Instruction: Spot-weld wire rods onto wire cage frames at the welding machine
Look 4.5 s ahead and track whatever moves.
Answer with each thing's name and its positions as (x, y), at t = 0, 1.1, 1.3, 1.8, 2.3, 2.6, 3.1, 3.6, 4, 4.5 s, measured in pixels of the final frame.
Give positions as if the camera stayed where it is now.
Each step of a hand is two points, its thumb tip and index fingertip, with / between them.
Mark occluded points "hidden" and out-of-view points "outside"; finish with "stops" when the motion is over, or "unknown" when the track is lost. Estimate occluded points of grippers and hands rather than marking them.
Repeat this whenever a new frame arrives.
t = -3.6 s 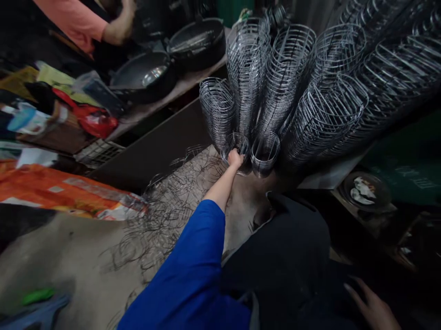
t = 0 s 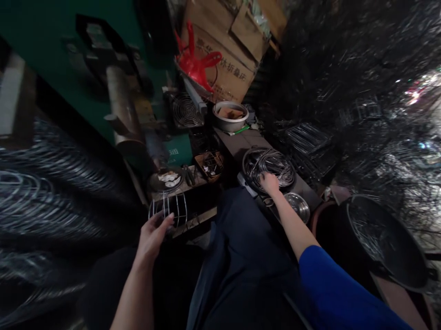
wire cage frame: (169, 209) (140, 208) (133, 207) (139, 199) (141, 193) (142, 191) (143, 182) (144, 180) (144, 178) (148, 178)
curved wire rod: (266, 171) (189, 195) (175, 193) (168, 186) (165, 186) (164, 182) (166, 177) (169, 176) stops
left hand: (177, 214)/(171, 212) (138, 225)/(129, 213) (133, 222)/(123, 209) (142, 213)/(129, 202) (144, 205)/(130, 196) (144, 199)/(131, 191) (143, 190)/(132, 184) (144, 187)/(135, 181) stops
right hand: (262, 174)/(263, 175) (201, 172)/(218, 178) (189, 173)/(209, 178) (178, 173)/(200, 177) (177, 175)/(196, 177) (176, 169)/(196, 172) (177, 164)/(196, 167) stops

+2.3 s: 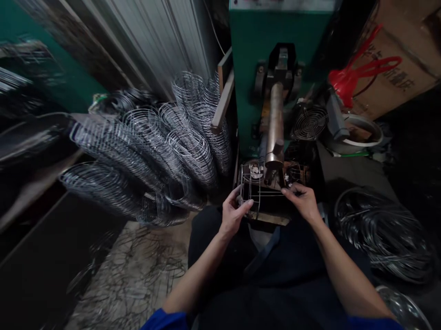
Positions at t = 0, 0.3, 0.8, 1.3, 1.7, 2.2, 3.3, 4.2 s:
wire cage frame: (252, 189) (254, 187) (256, 181) (257, 179) (257, 177) (259, 178) (262, 179) (255, 188)
curved wire rod: (269, 193) (270, 189) (272, 186) (275, 186) (275, 185) (277, 185) (284, 182) (278, 195)
curved wire rod: hidden hidden hidden hidden hidden hidden (375, 226) (420, 248)
left hand: (252, 201)/(244, 185) (254, 196)/(246, 182) (257, 190)/(248, 177) (258, 188)/(250, 176) (259, 187)/(251, 175) (258, 187)/(251, 176) (266, 189)/(257, 179) (259, 203)/(248, 188)
right hand: (282, 190)/(294, 199) (285, 185)/(297, 194) (286, 180)/(299, 189) (287, 178)/(300, 188) (287, 177)/(300, 186) (286, 176)/(298, 186) (356, 236)/(358, 237) outside

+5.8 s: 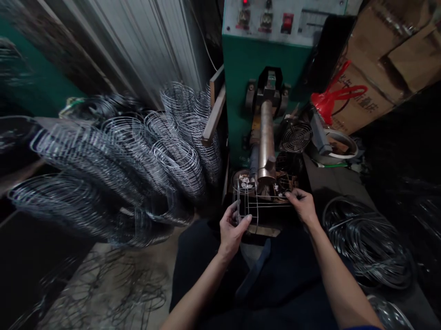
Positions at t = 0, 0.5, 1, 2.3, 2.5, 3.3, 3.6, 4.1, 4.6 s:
wire cage frame: (249, 201) (249, 198) (245, 220) (248, 204) (249, 202) (251, 195) (252, 199) (251, 199) (250, 196)
left hand: (250, 215)/(240, 201) (251, 212)/(241, 199) (240, 224)/(230, 204) (254, 220)/(242, 201) (254, 217)/(243, 198) (255, 211)/(244, 196) (254, 212)/(244, 196) (254, 210)/(244, 196) (253, 203)/(243, 188)
right hand: (286, 193)/(297, 202) (286, 190)/(297, 199) (294, 209)/(293, 213) (283, 195)/(292, 202) (283, 193)/(293, 200) (283, 190)/(292, 196) (287, 191)/(292, 194) (284, 197)/(286, 202) (276, 191)/(282, 197)

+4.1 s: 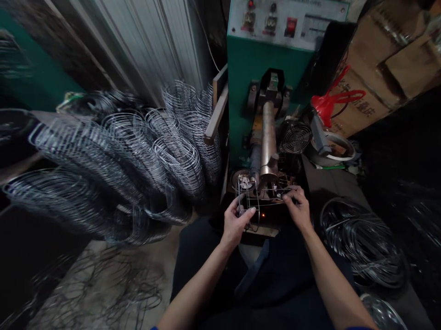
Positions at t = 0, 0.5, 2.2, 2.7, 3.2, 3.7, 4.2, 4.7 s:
wire cage frame: (252, 197) (250, 194) (250, 246) (255, 255) (260, 265) (263, 258) stops
left hand: (254, 208)/(244, 194) (253, 201)/(244, 187) (239, 258)/(237, 248) (257, 225)/(261, 225) (251, 204)/(252, 208) (252, 198)/(253, 201) (248, 194)/(248, 198) (247, 194)/(248, 197)
right hand: (284, 196)/(285, 201) (276, 190)/(282, 196) unknown

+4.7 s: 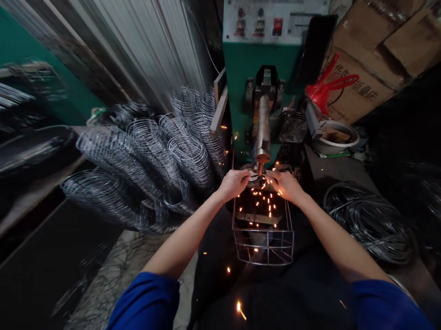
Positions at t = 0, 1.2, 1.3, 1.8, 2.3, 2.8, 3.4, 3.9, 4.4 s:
wire cage frame: (263, 229) (264, 236) (266, 243) (266, 219) (267, 224) (268, 229) (246, 206) (237, 191) (238, 183)
left hand: (248, 178)/(250, 181) (250, 184)/(249, 182) (248, 188)/(246, 183) (258, 229)/(254, 218) unknown
right hand: (268, 178)/(266, 179) (277, 185)/(274, 192) (282, 189)/(277, 193) (362, 241)/(353, 234) (368, 295)/(373, 299) (383, 300)/(386, 302) (275, 201)/(270, 201) (262, 188)/(257, 188) (262, 181)/(257, 181)

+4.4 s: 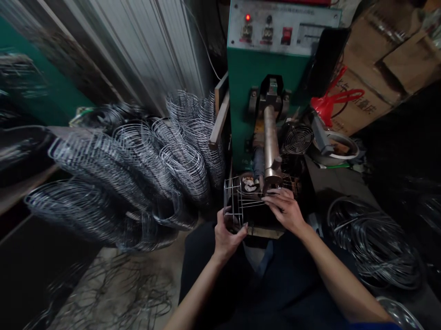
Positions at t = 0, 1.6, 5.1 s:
wire cage frame: (241, 202) (240, 219) hidden
left hand: (245, 223)/(231, 208) (246, 242)/(229, 220) unknown

